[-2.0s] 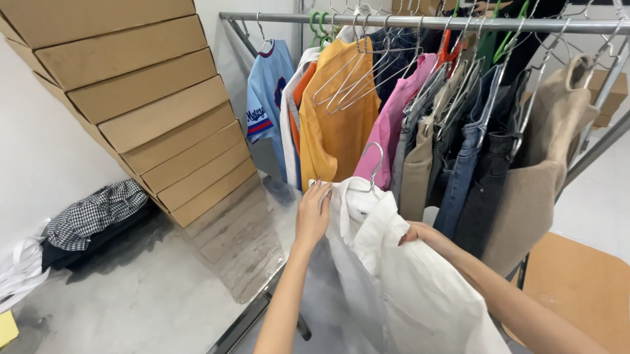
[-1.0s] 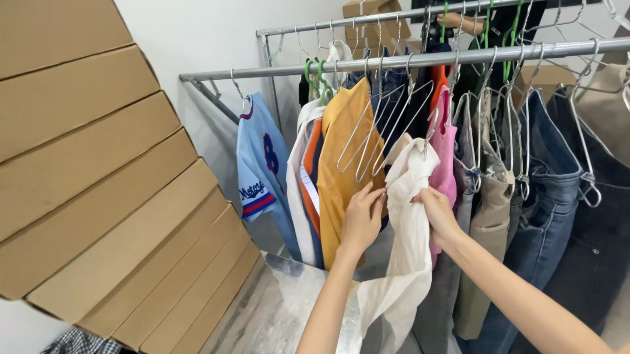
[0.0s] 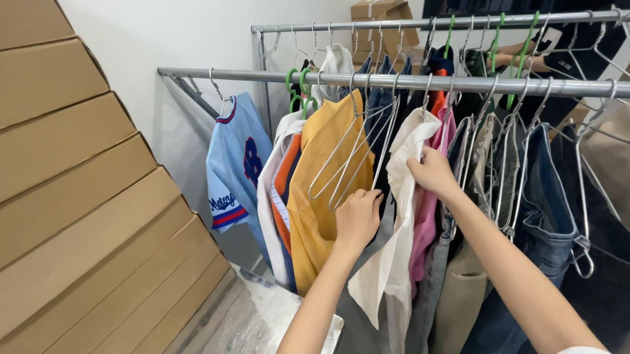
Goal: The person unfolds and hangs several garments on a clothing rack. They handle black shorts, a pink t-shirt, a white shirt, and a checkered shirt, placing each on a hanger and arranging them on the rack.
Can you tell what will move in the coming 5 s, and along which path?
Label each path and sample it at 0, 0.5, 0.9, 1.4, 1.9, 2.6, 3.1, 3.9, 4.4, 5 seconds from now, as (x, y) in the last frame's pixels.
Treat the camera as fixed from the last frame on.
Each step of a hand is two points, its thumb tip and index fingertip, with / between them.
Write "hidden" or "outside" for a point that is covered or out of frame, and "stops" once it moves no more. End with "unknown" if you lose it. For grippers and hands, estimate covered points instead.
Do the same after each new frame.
white shirt: (399, 211) (401, 255) stops
left hand: (376, 200)/(379, 195) (346, 239)/(355, 223) outside/(207, 339) outside outside outside outside outside outside outside
right hand: (409, 162)/(412, 154) (372, 192)/(365, 181) (242, 308)/(221, 306) outside outside outside outside outside outside (396, 342)/(372, 320)

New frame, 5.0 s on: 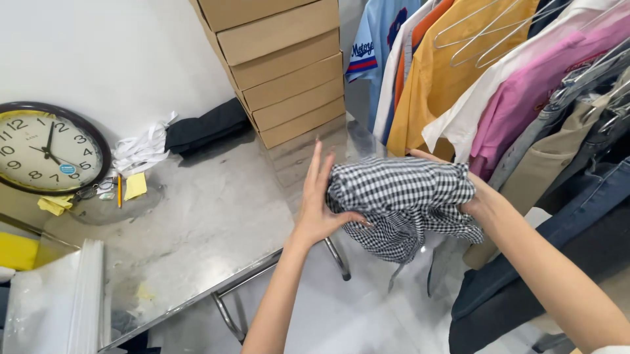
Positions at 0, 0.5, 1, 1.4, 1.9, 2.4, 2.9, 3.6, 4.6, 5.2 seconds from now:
black and white checkered shirt: (399, 202) (387, 191) (392, 185) (391, 180) (377, 216) (383, 226) (406, 222) (393, 194) (406, 118) (434, 106)
silver wire hanger: (522, 31) (522, 31) (522, 31) (522, 31) (522, 31) (522, 31) (522, 31) (522, 31) outside outside
left hand: (362, 219)/(335, 156) (354, 146)/(344, 147) (372, 192)/(341, 126) (346, 126)/(347, 136) (365, 144)/(365, 152) (392, 148)/(394, 175) (385, 166)/(388, 174) (343, 159)/(337, 151) (418, 58)/(415, 60) (428, 53)/(426, 56)
right hand: (451, 145)/(440, 138) (431, 190)/(458, 114) (436, 137)/(439, 131) (437, 151)/(443, 139) (428, 180)/(426, 169) (395, 161)/(394, 163) (427, 147)/(414, 145) (485, 115)/(470, 120) (505, 47)/(553, 32) (513, 39)/(534, 13)

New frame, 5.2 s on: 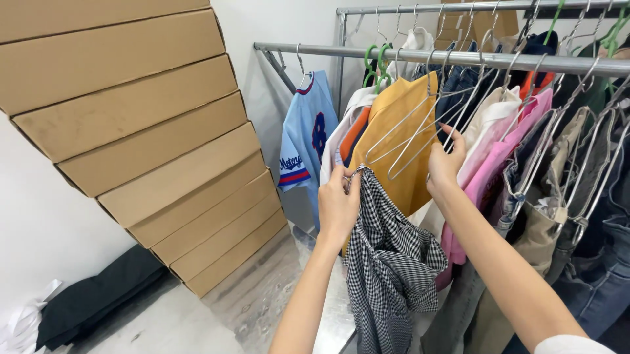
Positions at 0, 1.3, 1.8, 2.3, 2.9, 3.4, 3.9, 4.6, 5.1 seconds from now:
black and white checkered shirt: (389, 261) outside outside outside outside outside outside outside outside
silver wire hanger: (465, 110) outside outside outside outside outside outside (444, 348) outside
left hand: (356, 178)/(355, 180) (217, 295)/(221, 304) (338, 325)/(338, 315) outside outside outside outside outside (305, 353)/(306, 352)
right hand: (430, 148)/(439, 125) outside/(517, 350) outside outside (500, 345)/(503, 328) (509, 311)/(501, 273) (477, 304)/(465, 295) (504, 298)/(487, 284) outside

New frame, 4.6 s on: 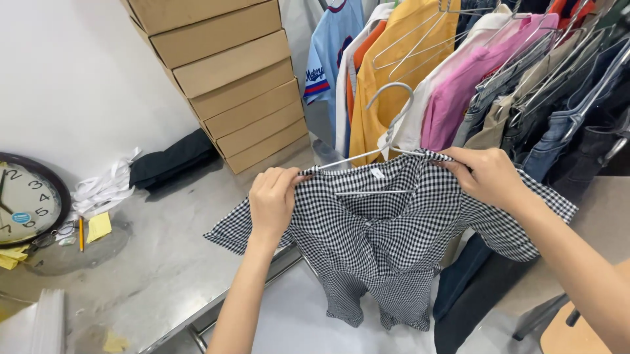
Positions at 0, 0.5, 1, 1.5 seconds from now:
black and white checkered shirt: (374, 231) (372, 249) (393, 226) (369, 210)
silver wire hanger: (384, 167) (377, 182) (413, 153) (405, 109)
left hand: (298, 173)/(298, 176) (298, 176)/(299, 177) (313, 174)/(317, 160) (333, 159)/(339, 145)
right hand: (448, 163)/(439, 154) (462, 219)/(441, 222) (425, 199)/(428, 178) (377, 137)/(380, 132)

